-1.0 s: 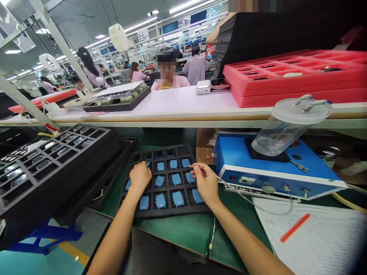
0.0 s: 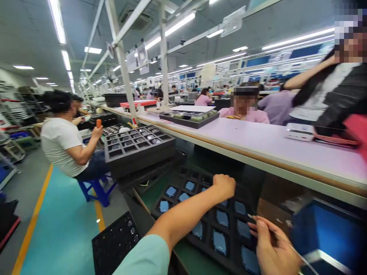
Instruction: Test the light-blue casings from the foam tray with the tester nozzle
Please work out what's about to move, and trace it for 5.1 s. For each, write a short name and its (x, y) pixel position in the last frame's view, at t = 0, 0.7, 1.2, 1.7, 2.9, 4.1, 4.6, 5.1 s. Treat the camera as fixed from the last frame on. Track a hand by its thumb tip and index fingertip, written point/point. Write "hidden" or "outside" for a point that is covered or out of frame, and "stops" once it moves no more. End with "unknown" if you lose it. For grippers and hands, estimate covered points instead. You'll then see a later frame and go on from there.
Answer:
tester nozzle with clear tube: (254, 218) (258, 216) (250, 215) (243, 215) (245, 211) stops
light-blue watch casing: hidden (232, 199) (238, 220) (230, 211) (235, 212) (234, 207) (234, 209) (232, 206)
left hand: (235, 191)/(231, 185) (231, 200)/(234, 191) (241, 219)/(230, 211) (235, 216)/(232, 207) (238, 215)/(238, 206) (240, 213)/(235, 202) (240, 214)/(237, 205) (239, 212)/(234, 202)
right hand: (255, 217)/(252, 219) (264, 218)/(253, 215) unknown

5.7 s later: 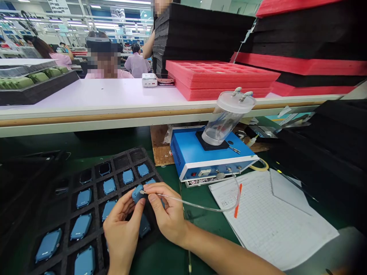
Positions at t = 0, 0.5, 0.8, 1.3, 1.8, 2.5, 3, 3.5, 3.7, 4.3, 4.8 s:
tester nozzle with clear tube: (146, 192) (146, 193) (142, 196) (148, 199) (148, 202) (150, 195) (148, 195) (148, 193) stops
light-blue watch casing: (138, 193) (138, 193) (135, 195) (60, 214) (59, 211) stops
light-blue watch casing: (104, 169) (104, 169) (104, 169) (104, 169) (114, 177) (134, 193) stops
left hand: (144, 199)/(136, 189) (143, 198)/(135, 190) (141, 200)/(136, 191) (47, 218)/(49, 207) (117, 172)/(112, 171) (135, 196)/(130, 184) (139, 199)/(131, 195) (140, 201)/(132, 198) (140, 200)/(132, 198) (140, 201)/(132, 198) (140, 198)/(131, 195)
right hand: (152, 195)/(144, 194) (152, 195)/(144, 194) (152, 197)/(144, 197) (153, 204)/(148, 202) (153, 200)/(148, 199) (158, 198)/(151, 196) (156, 199)/(149, 197) (156, 197)/(149, 195) (156, 197)/(149, 196) (156, 197)/(149, 195) (155, 194)/(148, 192)

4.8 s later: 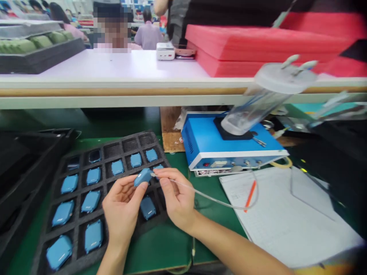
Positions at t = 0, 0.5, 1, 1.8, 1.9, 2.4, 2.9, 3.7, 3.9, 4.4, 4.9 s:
light-blue watch casing: (143, 178) (144, 176) (144, 177) (144, 176) (144, 176) (144, 176) (145, 172) (145, 141) stops
light-blue watch casing: (95, 156) (95, 156) (95, 156) (95, 156) (95, 156) (95, 156) (95, 156) (107, 161) (110, 162) (120, 166) (140, 183)
left hand: (148, 182)/(139, 178) (148, 180)/(138, 175) (148, 182)/(139, 177) (148, 181)/(138, 175) (148, 180)/(138, 175) (148, 180)/(138, 175) (149, 169)/(149, 157) (104, 157)/(100, 156) (97, 160)/(92, 160) (120, 168)/(118, 157) (143, 185)/(136, 179)
right hand: (165, 179)/(157, 177) (165, 178)/(158, 175) (165, 179)/(158, 177) (166, 178)/(158, 175) (165, 178)/(157, 175) (166, 177)/(157, 175) (167, 179)/(160, 177) (165, 181)/(157, 180) (165, 181)/(158, 180) (165, 183)/(157, 181) (163, 187)/(156, 185)

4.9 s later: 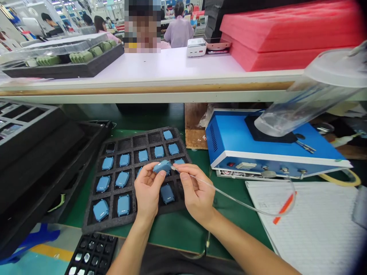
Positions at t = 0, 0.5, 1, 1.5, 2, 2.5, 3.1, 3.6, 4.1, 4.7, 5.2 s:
tester nozzle with clear tube: (176, 169) (176, 167) (176, 167) (176, 167) (177, 165) (179, 163) (180, 162) (179, 162) (181, 164) (177, 168) (179, 169)
light-blue watch casing: (163, 167) (164, 167) (164, 168) (164, 168) (164, 166) (165, 165) (165, 164) (165, 164) (166, 163) (153, 137) (153, 137)
light-blue watch casing: (110, 147) (110, 147) (110, 147) (110, 147) (110, 147) (110, 147) (110, 147) (110, 147) (110, 147) (129, 153) (147, 159)
left hand: (166, 170)/(159, 164) (168, 172)/(161, 167) (169, 173)/(161, 168) (169, 173)/(162, 168) (168, 170)/(160, 164) (169, 168)/(159, 162) (170, 166)/(159, 160) (169, 167)/(159, 162) (168, 161)/(167, 150) (120, 145)/(116, 143) (144, 161)/(144, 154)
right hand: (184, 174)/(177, 171) (184, 173)/(177, 170) (184, 173)/(178, 170) (183, 173)/(177, 170) (183, 169)/(177, 166) (184, 167)/(177, 165) (184, 166)/(177, 163) (184, 166)/(177, 164) (186, 169)/(178, 167) (183, 172)/(176, 170) (184, 174)/(177, 171)

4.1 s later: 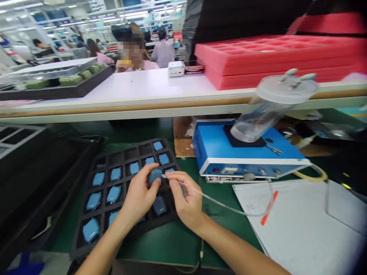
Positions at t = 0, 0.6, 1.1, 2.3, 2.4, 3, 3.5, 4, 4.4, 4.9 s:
light-blue watch casing: (155, 176) (144, 151) stops
light-blue watch casing: (101, 162) (118, 168) (135, 175) (151, 179) (150, 179) (150, 180) (153, 176) stops
left hand: (157, 174)/(156, 163) (110, 161)/(107, 159) (134, 175)/(134, 169) (157, 183)/(148, 183) (157, 183)/(148, 183) (158, 184)/(148, 183) (157, 181)/(147, 180) stops

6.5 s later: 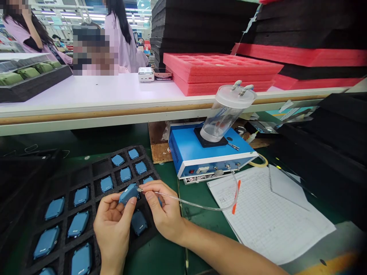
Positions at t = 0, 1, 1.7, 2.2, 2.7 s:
tester nozzle with clear tube: (143, 190) (142, 190) (140, 199) (146, 233) (153, 264)
left hand: (135, 197)/(121, 197) (134, 197)/(120, 197) (123, 191)/(122, 180) (103, 184)/(98, 180) (74, 219)/(73, 205)

